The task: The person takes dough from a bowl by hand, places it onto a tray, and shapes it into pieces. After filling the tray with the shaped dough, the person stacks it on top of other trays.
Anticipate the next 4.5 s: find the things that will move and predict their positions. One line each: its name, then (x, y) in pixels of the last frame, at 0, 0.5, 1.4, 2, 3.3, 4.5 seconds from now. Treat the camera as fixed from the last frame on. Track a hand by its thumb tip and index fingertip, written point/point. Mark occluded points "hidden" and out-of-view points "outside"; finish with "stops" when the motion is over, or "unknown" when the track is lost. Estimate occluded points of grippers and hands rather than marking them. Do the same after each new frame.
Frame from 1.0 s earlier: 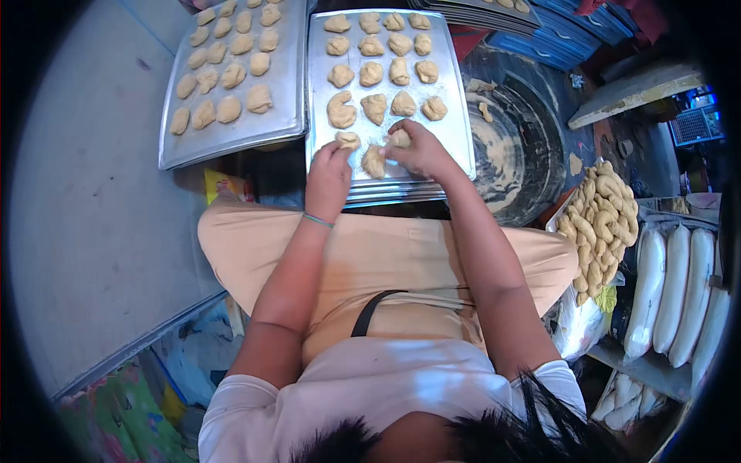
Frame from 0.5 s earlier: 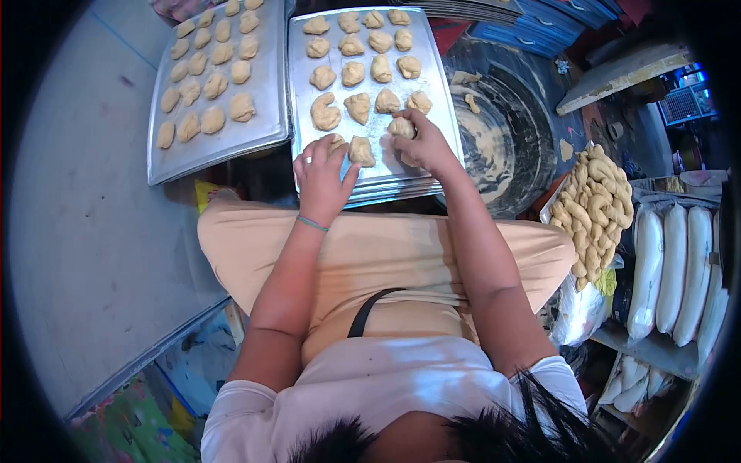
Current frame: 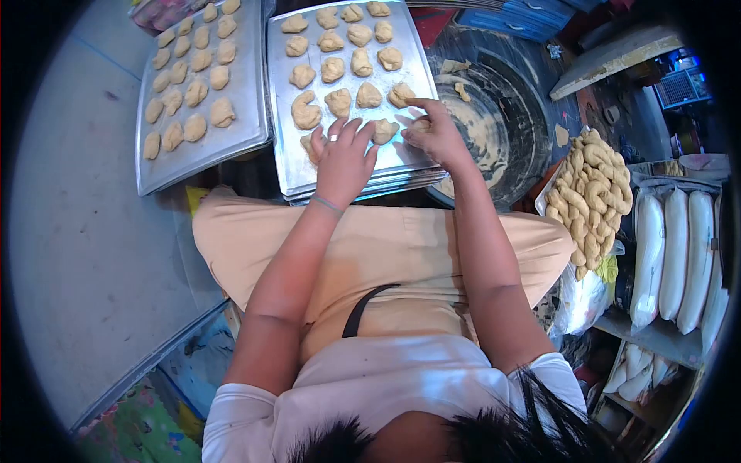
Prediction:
round dough piece: (419, 126) (411, 127) (410, 131) hidden (406, 133) (407, 132)
left hand: (375, 150)/(373, 126) (387, 143)/(383, 126) (345, 111)/(345, 101) (348, 158)/(352, 140) (326, 136)/(312, 118) (335, 138)/(309, 115)
right hand: (406, 135)/(410, 105) (413, 135)/(411, 119) (392, 93)/(397, 77) (386, 154)/(378, 130) (405, 150)/(405, 123) (405, 150)/(406, 124)

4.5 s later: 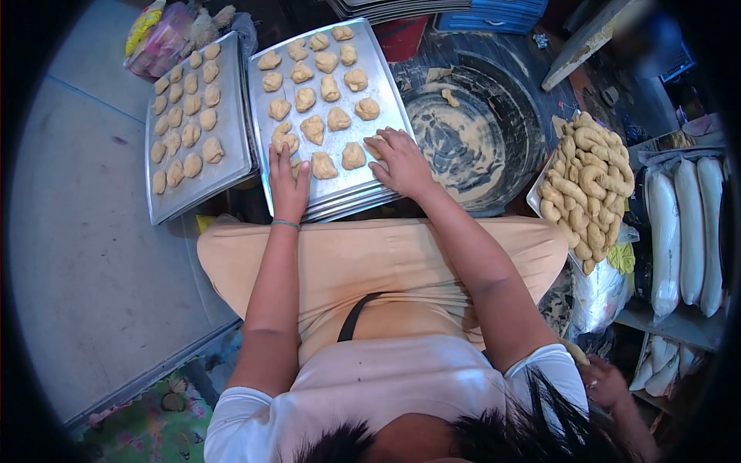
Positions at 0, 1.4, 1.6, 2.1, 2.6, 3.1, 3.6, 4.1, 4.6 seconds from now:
left hand: (307, 162)/(285, 144) (255, 192)/(273, 185) (260, 189)/(278, 182) (260, 201)/(278, 192) (282, 224)/(278, 215) (283, 225)/(283, 219) (279, 223)/(279, 220) (275, 223)/(278, 222) (273, 215)/(278, 219)
right hand: (373, 164)/(370, 140) (403, 150)/(420, 128) (402, 149)/(412, 138) (406, 148)/(408, 138) (411, 145)/(408, 141) (420, 141)/(417, 141) stops

